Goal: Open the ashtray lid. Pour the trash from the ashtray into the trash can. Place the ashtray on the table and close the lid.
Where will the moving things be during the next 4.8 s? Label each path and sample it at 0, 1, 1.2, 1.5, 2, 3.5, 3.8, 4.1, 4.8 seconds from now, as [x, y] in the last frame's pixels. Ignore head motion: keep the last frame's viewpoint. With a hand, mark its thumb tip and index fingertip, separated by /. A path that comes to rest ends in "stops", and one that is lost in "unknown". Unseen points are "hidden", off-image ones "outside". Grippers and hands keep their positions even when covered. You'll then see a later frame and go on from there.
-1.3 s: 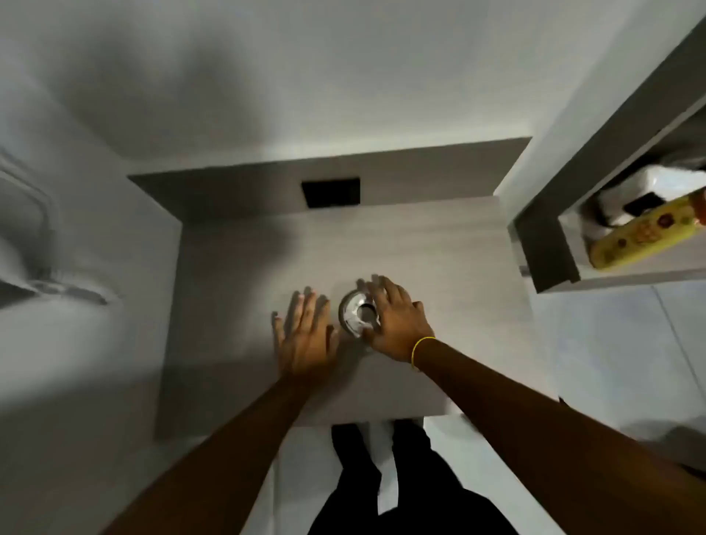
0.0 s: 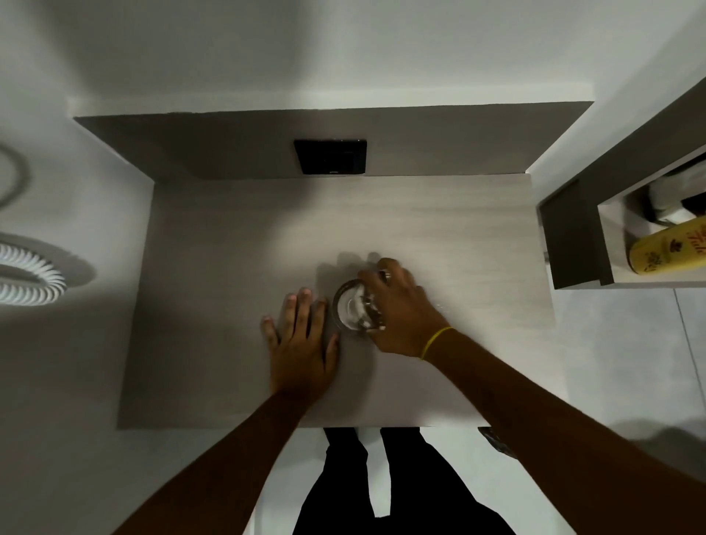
round metal ashtray lid with center hole: [379, 301] [431, 312] stops
round metal ashtray bowl: [357, 306] [357, 308] [367, 297] [477, 292] [695, 481] hidden hidden hidden [572, 467]
left hand: [332, 335]/[316, 299] [327, 333]/[313, 298] [325, 322]/[320, 280] [421, 298]/[428, 259] [634, 479]/[683, 462] [486, 444]/[520, 434] [483, 444]/[523, 438] [486, 442]/[526, 434] [553, 471]/[615, 470]
right hand: [368, 334]/[361, 275] [378, 310]/[377, 281] [386, 300]/[381, 271] [500, 313]/[501, 278] [695, 507]/outside [546, 424]/[532, 396] [545, 424]/[538, 399] [549, 422]/[543, 408] [592, 496]/[609, 471]

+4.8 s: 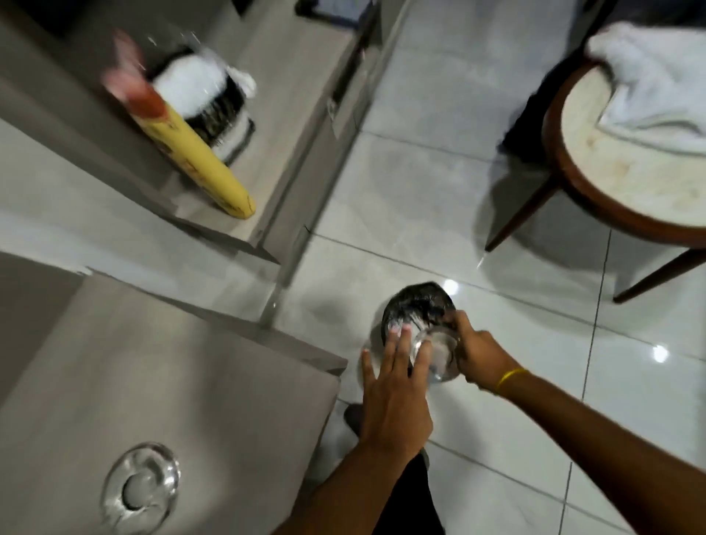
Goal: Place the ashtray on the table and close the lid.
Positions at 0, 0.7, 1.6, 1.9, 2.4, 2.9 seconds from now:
round metal ashtray lid with center hole: [140, 489] [140, 489] [134, 498] [133, 501] outside outside
round metal ashtray bowl: [435, 353] outside outside outside hidden hidden
left hand: [413, 396]/[425, 336] outside outside outside outside outside
right hand: [462, 354]/[446, 320] [10, 402]/outside outside/[31, 515] outside/[74, 516] outside outside

